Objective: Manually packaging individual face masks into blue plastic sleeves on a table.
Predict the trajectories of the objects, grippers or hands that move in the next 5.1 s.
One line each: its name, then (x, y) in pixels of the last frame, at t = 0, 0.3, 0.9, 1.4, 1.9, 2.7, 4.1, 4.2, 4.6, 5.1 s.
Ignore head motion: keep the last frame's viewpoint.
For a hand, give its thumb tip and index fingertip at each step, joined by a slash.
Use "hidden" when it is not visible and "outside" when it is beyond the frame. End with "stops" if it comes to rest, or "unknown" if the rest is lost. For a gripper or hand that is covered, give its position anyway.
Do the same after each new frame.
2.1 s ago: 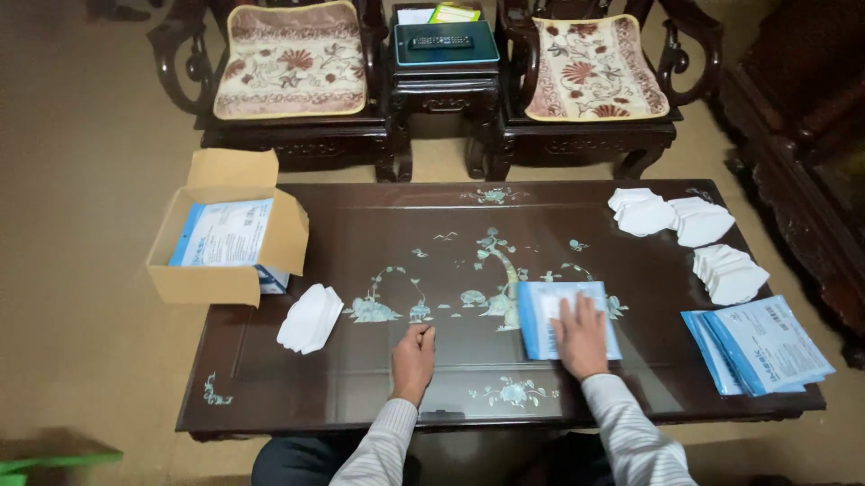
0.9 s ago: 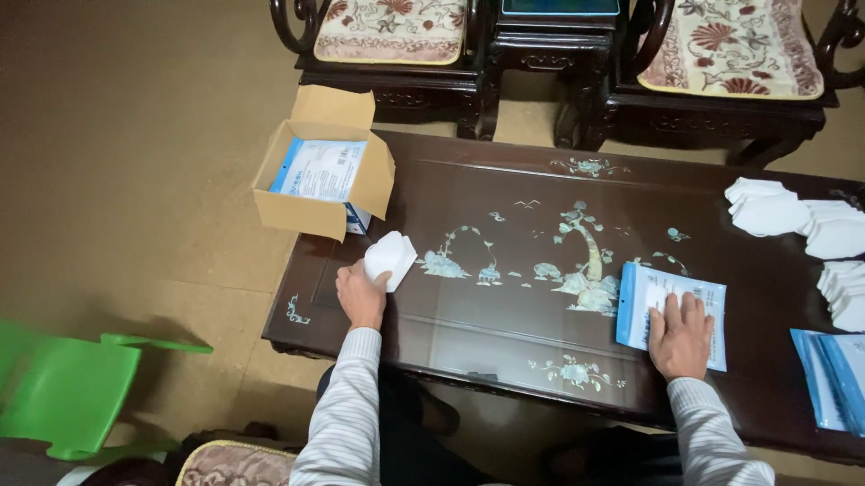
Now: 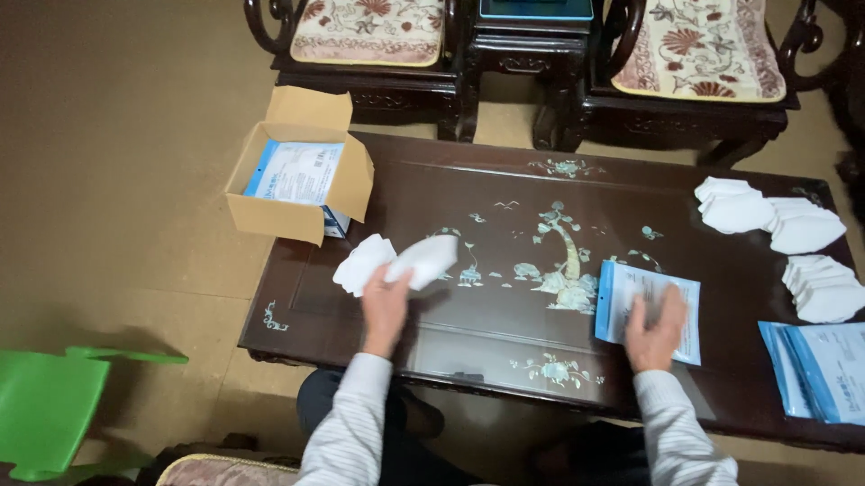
blue plastic mask sleeve: (649, 312) (650, 310) (650, 310) (650, 310) (650, 310) (653, 312) (540, 297) stops
white folded face mask: (423, 261) (510, 279) (510, 279) (510, 279) (504, 291) (508, 294) (518, 292) (518, 292) (521, 290) hidden
left hand: (415, 273)/(407, 268) (497, 284)/(491, 282) (508, 288)/(503, 287) (507, 293)/(507, 290) (497, 278)/(500, 279) (505, 289)/(499, 286) (532, 300)/(519, 299) (529, 300)/(518, 298) (529, 296)/(518, 294) (488, 292)/(476, 287)
right hand: (634, 297)/(663, 283) (527, 288)/(526, 288) (523, 292)/(521, 295) (523, 295)/(520, 293) (523, 291)/(527, 287) (612, 308)/(625, 303) (535, 306)/(546, 278) (534, 306)/(544, 278) (531, 308)/(541, 280) (525, 305)/(539, 280)

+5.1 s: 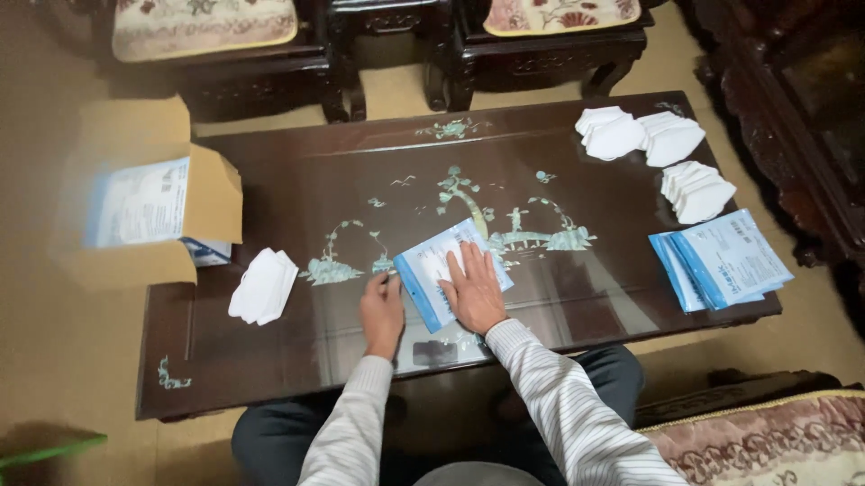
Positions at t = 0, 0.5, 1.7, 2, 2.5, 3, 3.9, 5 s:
blue plastic mask sleeve: (453, 274) (556, 249) (549, 248) (551, 250) (551, 250) (551, 250) (551, 250) (528, 251)
white folded face mask: (264, 286) (264, 286) (266, 280) (398, 270) (416, 258) (419, 257) (418, 275) (433, 282)
left hand: (401, 280)/(391, 277) (399, 278)/(394, 275) (265, 292)/(262, 295) (380, 277)/(373, 277) (416, 271)/(415, 274) (414, 272)/(414, 272) (397, 263)/(411, 264) (423, 273)/(425, 271)
right hand: (442, 281)/(450, 252) (545, 253)/(556, 231) (548, 254)/(572, 234) (476, 248)/(471, 250) (426, 267)/(426, 268) (427, 271)/(428, 273) (436, 266)/(439, 261) (509, 262)/(514, 261)

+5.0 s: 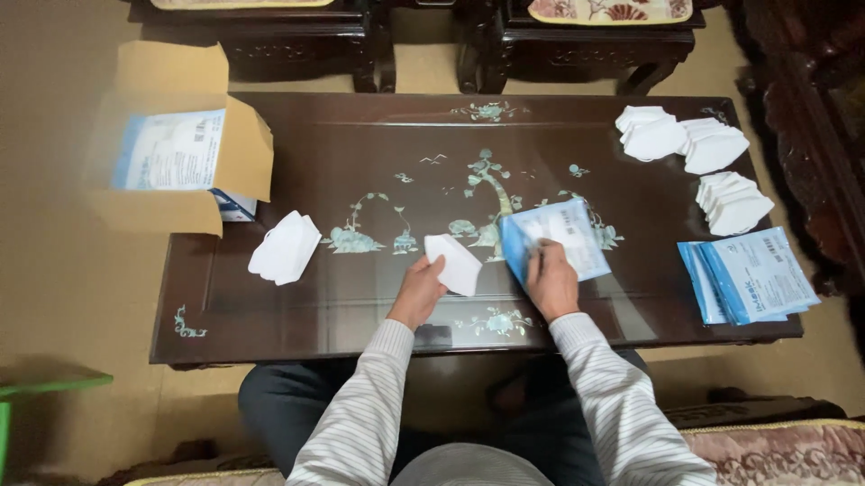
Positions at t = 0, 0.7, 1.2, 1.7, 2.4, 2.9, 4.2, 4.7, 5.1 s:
blue plastic mask sleeve: (554, 243) (476, 257) (478, 257) (477, 255) (477, 257) (486, 258) (580, 246) stops
left hand: (447, 253)/(447, 251) (434, 243)/(438, 253) (472, 250)/(462, 253) (468, 253)/(461, 254) (469, 251)/(461, 253) (411, 258)/(401, 249) (289, 263)/(259, 256) stops
right hand: (532, 253)/(537, 252) (467, 257)/(480, 241) (475, 258)/(482, 230) (475, 259)/(480, 232) (468, 262)/(472, 235) (471, 260)/(481, 233) (569, 242)/(579, 223) stops

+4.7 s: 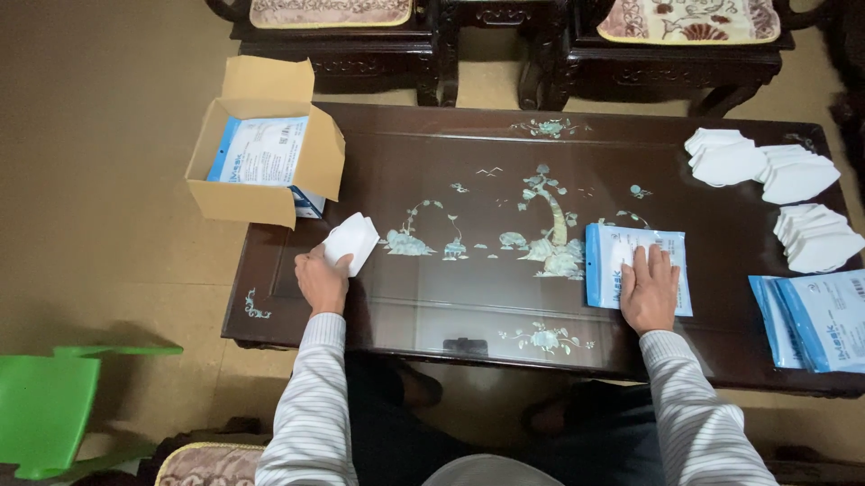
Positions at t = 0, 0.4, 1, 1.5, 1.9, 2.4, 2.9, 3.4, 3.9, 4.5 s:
blue plastic mask sleeve: (638, 269) (638, 269) (637, 271) (638, 269) (638, 269) (638, 269) (638, 269) (637, 271) (620, 269) (532, 274)
white folded face mask: (350, 243) (350, 243) (374, 238) (499, 253) (500, 251) (501, 276) (490, 269) (494, 270) (501, 275) (491, 275)
left hand: (350, 258)/(322, 250) (350, 258)/(323, 250) (363, 244)/(358, 241) (499, 261)/(490, 259) (499, 261)/(495, 263) (490, 271)/(495, 267) (492, 258)/(484, 255) (494, 261)/(487, 257) (504, 266)/(498, 265) (491, 270)/(489, 269)
right hand: (625, 265)/(639, 246) (626, 264)/(639, 245) (618, 263)/(649, 242) (506, 257)/(509, 264) (506, 257)/(508, 266) (528, 256)/(514, 255) (512, 262)/(519, 256) (588, 269)/(617, 256) (592, 272)/(598, 270) (514, 276)/(521, 272)

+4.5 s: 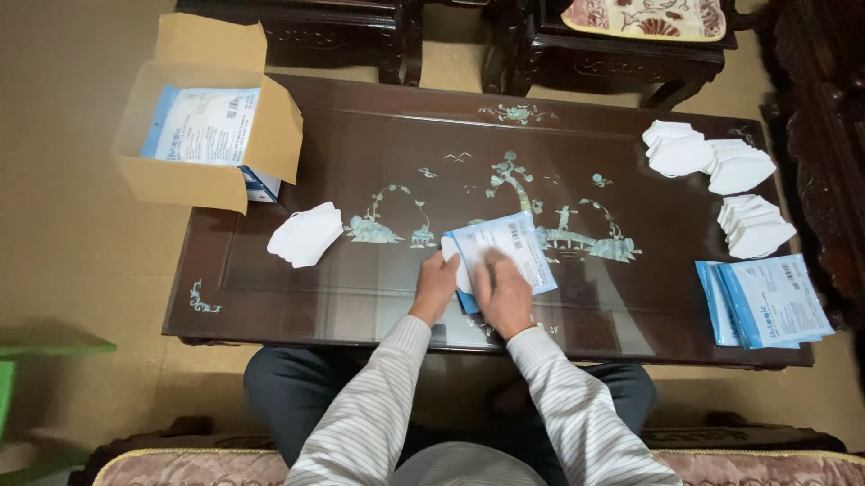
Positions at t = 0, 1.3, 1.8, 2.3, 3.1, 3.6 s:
blue plastic mask sleeve: (500, 261) (509, 248) (508, 250) (502, 253) (614, 259) (616, 257)
right hand: (482, 263)/(489, 258) (497, 257)/(507, 232) (493, 263)/(500, 238) (487, 262)/(495, 236) (602, 260)/(607, 240) (607, 256)/(616, 238)

